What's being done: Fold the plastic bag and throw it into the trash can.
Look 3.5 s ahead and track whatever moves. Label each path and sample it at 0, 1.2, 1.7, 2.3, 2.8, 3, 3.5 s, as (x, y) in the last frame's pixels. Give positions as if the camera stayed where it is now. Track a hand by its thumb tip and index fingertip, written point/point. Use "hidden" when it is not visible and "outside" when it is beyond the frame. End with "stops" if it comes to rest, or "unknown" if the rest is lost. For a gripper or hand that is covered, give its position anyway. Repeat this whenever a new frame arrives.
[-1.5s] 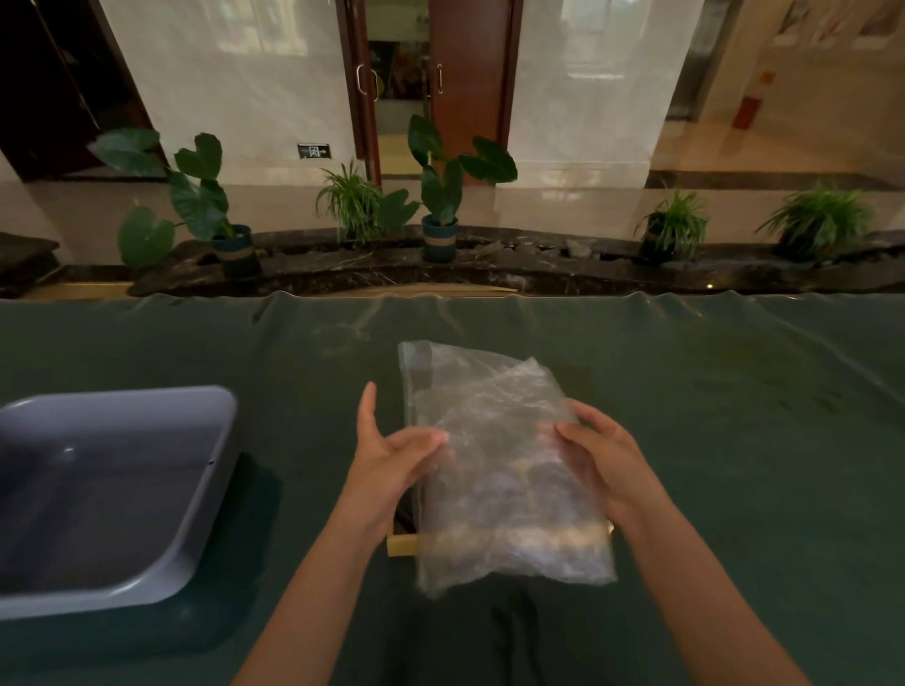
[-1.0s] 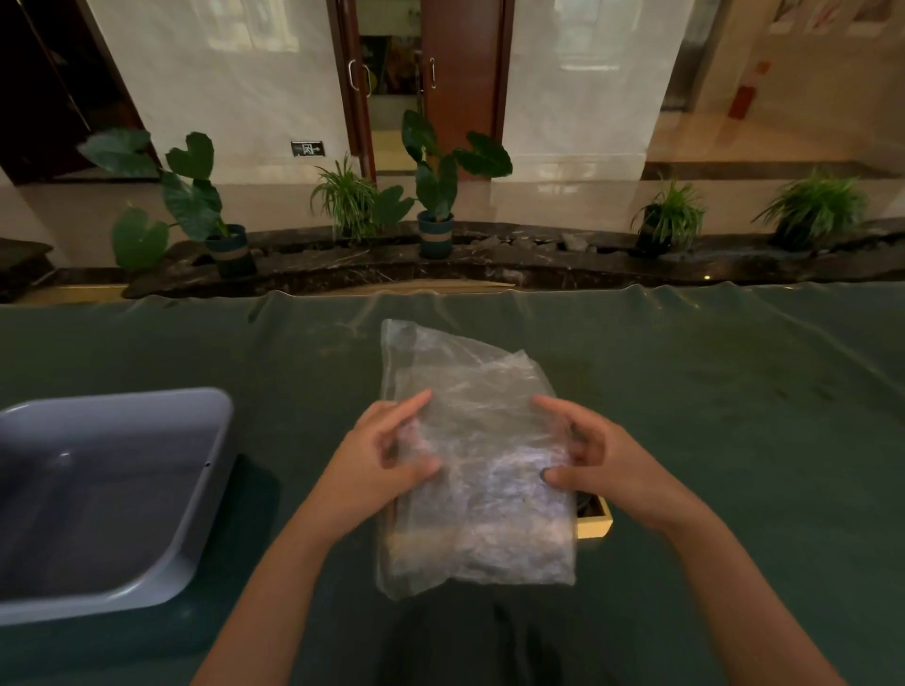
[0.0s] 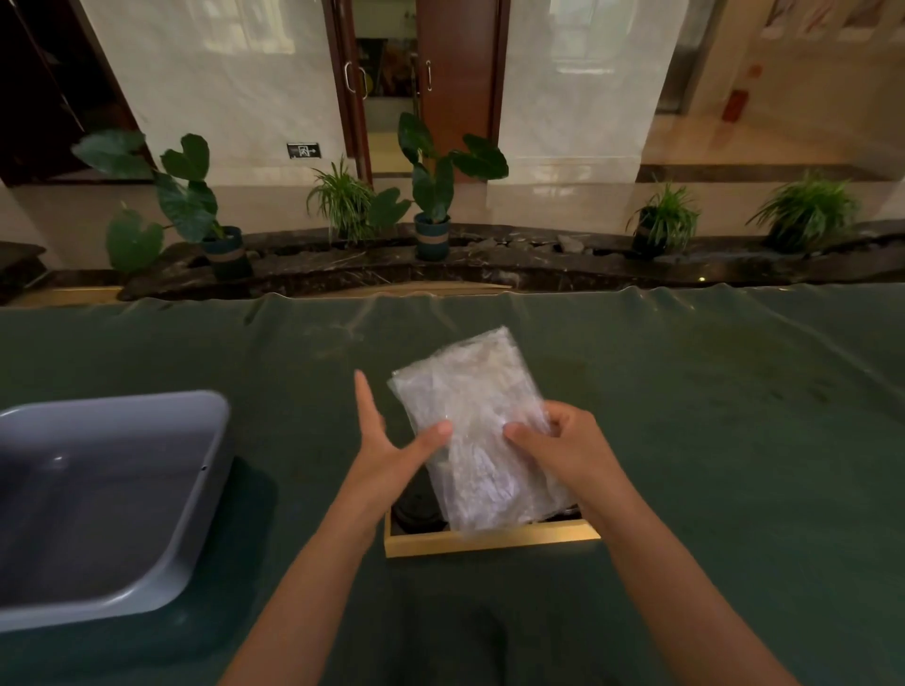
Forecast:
clear plastic bag: (479, 431) (463, 407) (478, 471) (712, 610) outside outside outside
left hand: (454, 424)/(372, 374) (437, 464)/(429, 379) (443, 481)/(436, 453) (655, 592)/(657, 545) outside outside outside
right hand: (503, 429)/(501, 427) (498, 454)/(493, 386) (518, 451)/(522, 440) (792, 651)/(803, 579) outside outside outside

